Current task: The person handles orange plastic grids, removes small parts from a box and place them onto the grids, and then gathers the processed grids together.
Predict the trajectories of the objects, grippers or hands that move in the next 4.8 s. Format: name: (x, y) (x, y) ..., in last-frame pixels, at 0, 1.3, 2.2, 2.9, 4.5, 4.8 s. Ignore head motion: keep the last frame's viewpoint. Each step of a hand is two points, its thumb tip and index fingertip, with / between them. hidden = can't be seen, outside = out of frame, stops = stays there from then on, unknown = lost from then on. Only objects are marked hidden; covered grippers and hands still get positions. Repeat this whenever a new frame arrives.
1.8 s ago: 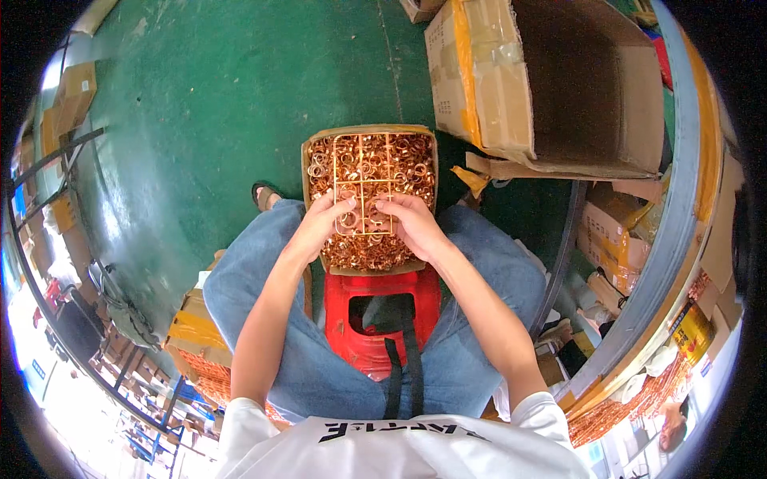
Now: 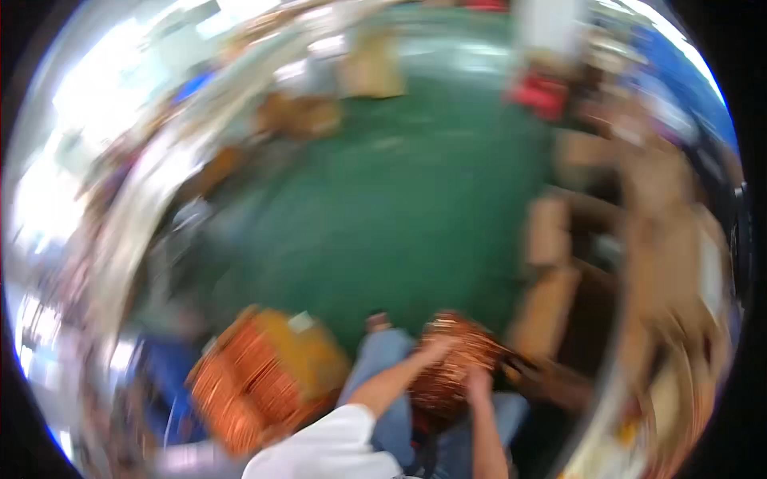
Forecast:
small copper-orange plastic grid frame: (461, 353) (531, 439) outside stops
small copper-orange plastic grid: hidden hidden outside (460, 419) (492, 426) outside
left hand: (449, 334)/(451, 339) (489, 457)/(495, 451) outside (432, 448)/(441, 429) (420, 335)/(433, 331) (387, 332)/(406, 332)
right hand: (462, 361)/(456, 367) outside/(523, 476) unknown

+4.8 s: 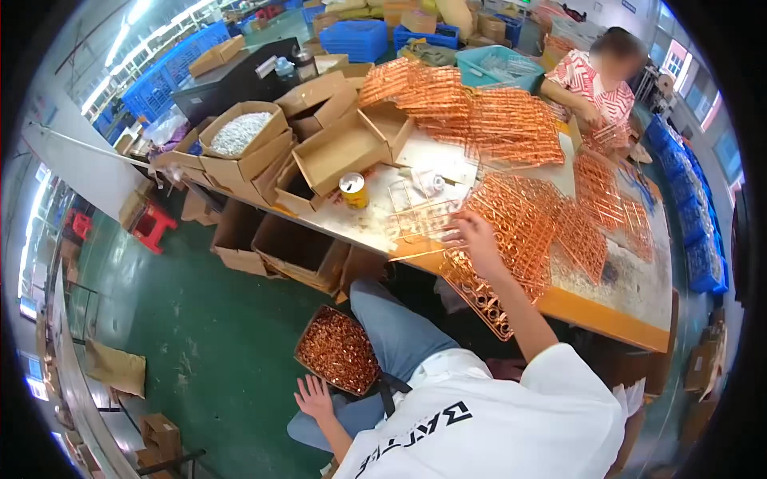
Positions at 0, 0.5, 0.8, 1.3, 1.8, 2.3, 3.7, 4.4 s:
small copper-orange plastic grid: (424, 224) (411, 200) stops
copper-orange plastic ring grid: hidden hidden hidden (555, 198) (338, 316) (318, 365) (323, 370) (330, 338)
left hand: (292, 394)/(296, 379) (297, 389)/(302, 378) (301, 387)/(306, 378) (315, 369)/(318, 362) (326, 354)/(326, 331) (330, 392)/(323, 387) (324, 391)/(323, 383) (333, 345)/(335, 347)
right hand: (459, 221)/(450, 217) (513, 229)/(527, 190) (513, 266)/(517, 223) (575, 196)/(575, 185) (389, 305)/(377, 302) (344, 366)/(344, 362) (337, 366)/(333, 366) (327, 318)/(330, 324)

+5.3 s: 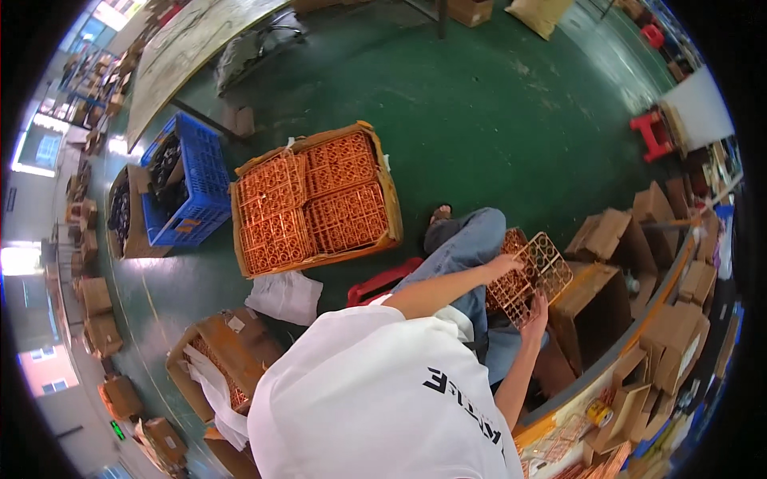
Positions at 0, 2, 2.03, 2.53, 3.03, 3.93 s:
copper-orange plastic ring grid: (529, 279) (518, 283) (523, 294) (512, 290) (502, 288) (511, 286)
left hand: (523, 266)/(523, 267) (507, 269)/(511, 269) (511, 268)/(513, 268) (525, 263)/(523, 263) (521, 267)/(519, 270) (531, 273)/(525, 269)

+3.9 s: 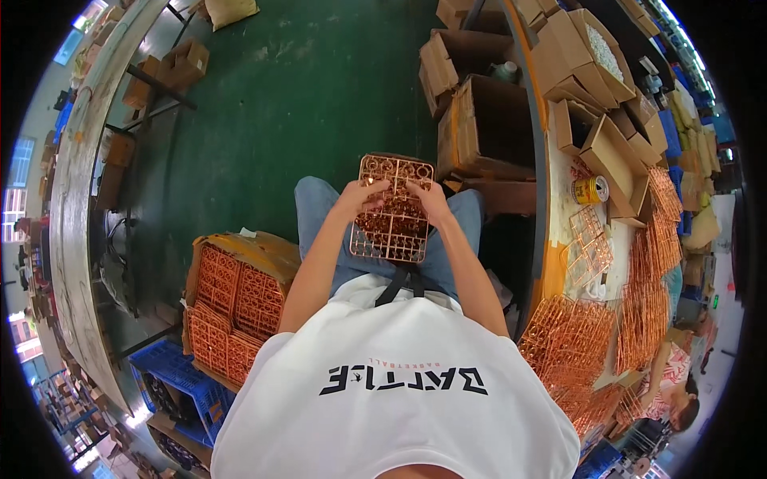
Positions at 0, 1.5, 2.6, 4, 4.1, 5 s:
copper-orange plastic ring grid: (392, 208) (411, 201) (412, 198) (409, 226) (409, 228) (399, 222)
left hand: (388, 185)/(384, 186) (396, 179)/(395, 174) (398, 178)/(400, 181) (396, 179)/(386, 193) (398, 185)/(385, 194) (388, 183)/(388, 178)
right hand: (410, 185)/(408, 184) (427, 179)/(427, 176) (432, 161)/(429, 171) (426, 179)/(423, 185) (426, 181)/(420, 186) (419, 182)/(415, 176)

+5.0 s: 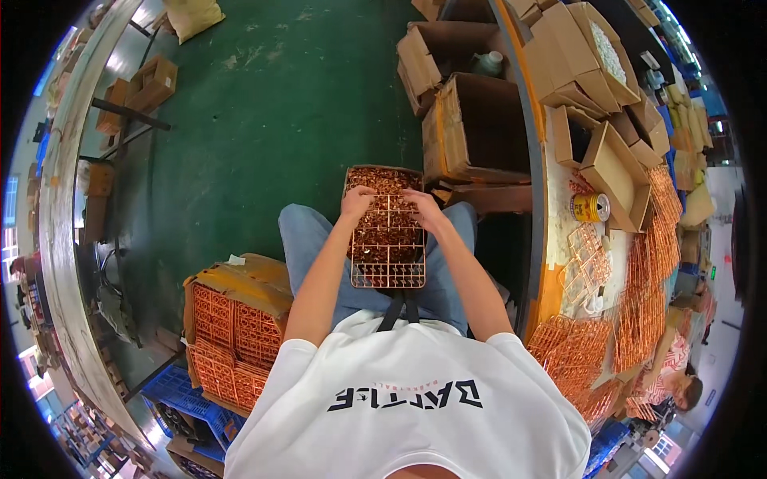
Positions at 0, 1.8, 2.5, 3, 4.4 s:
copper-orange plastic ring grid: (388, 239) (451, 218) (515, 225) (487, 227) (515, 314)
left hand: (374, 199)/(374, 193) (373, 262)/(375, 244) (424, 273)/(427, 247) (425, 291)/(420, 278) (450, 325)/(460, 313)
right hand: (406, 197)/(402, 190) (426, 276)/(422, 267) (489, 302)/(490, 280) (481, 298)/(480, 289) (502, 362)/(499, 355)

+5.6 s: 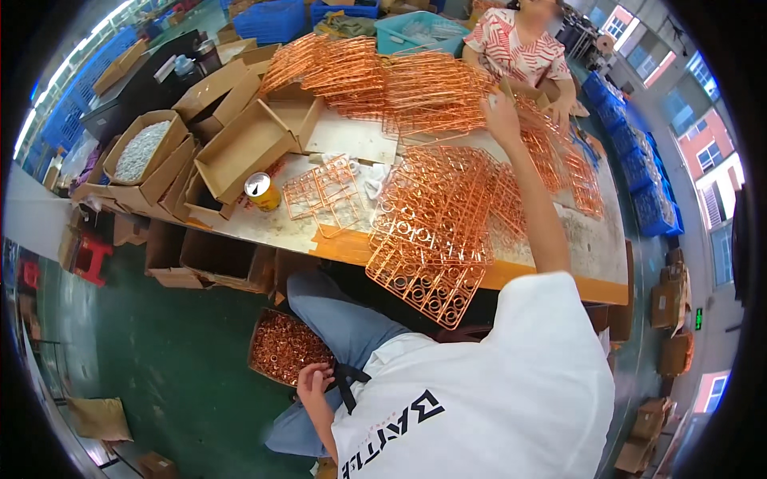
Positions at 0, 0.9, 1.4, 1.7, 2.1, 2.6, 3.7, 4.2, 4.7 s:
copper-orange plastic ring grid: hidden (454, 192) (456, 164) (478, 177) (290, 346) (257, 387) (246, 353) (252, 351) (258, 342)
left hand: (321, 371)/(322, 366) (356, 338)/(357, 333) (338, 360)/(338, 355) (350, 352)/(348, 342) (312, 373)/(290, 366) (268, 401)/(254, 408) (251, 364)/(240, 372) (255, 362)/(238, 362) (230, 363)/(234, 354)
right hand: (480, 102)/(494, 98) (458, 194)/(454, 171) (490, 160)/(484, 143) (496, 152)/(488, 140) (309, 327)/(305, 321) (258, 377)/(263, 378) (248, 342)/(241, 338) (245, 336)/(243, 337) (256, 327)/(253, 325)

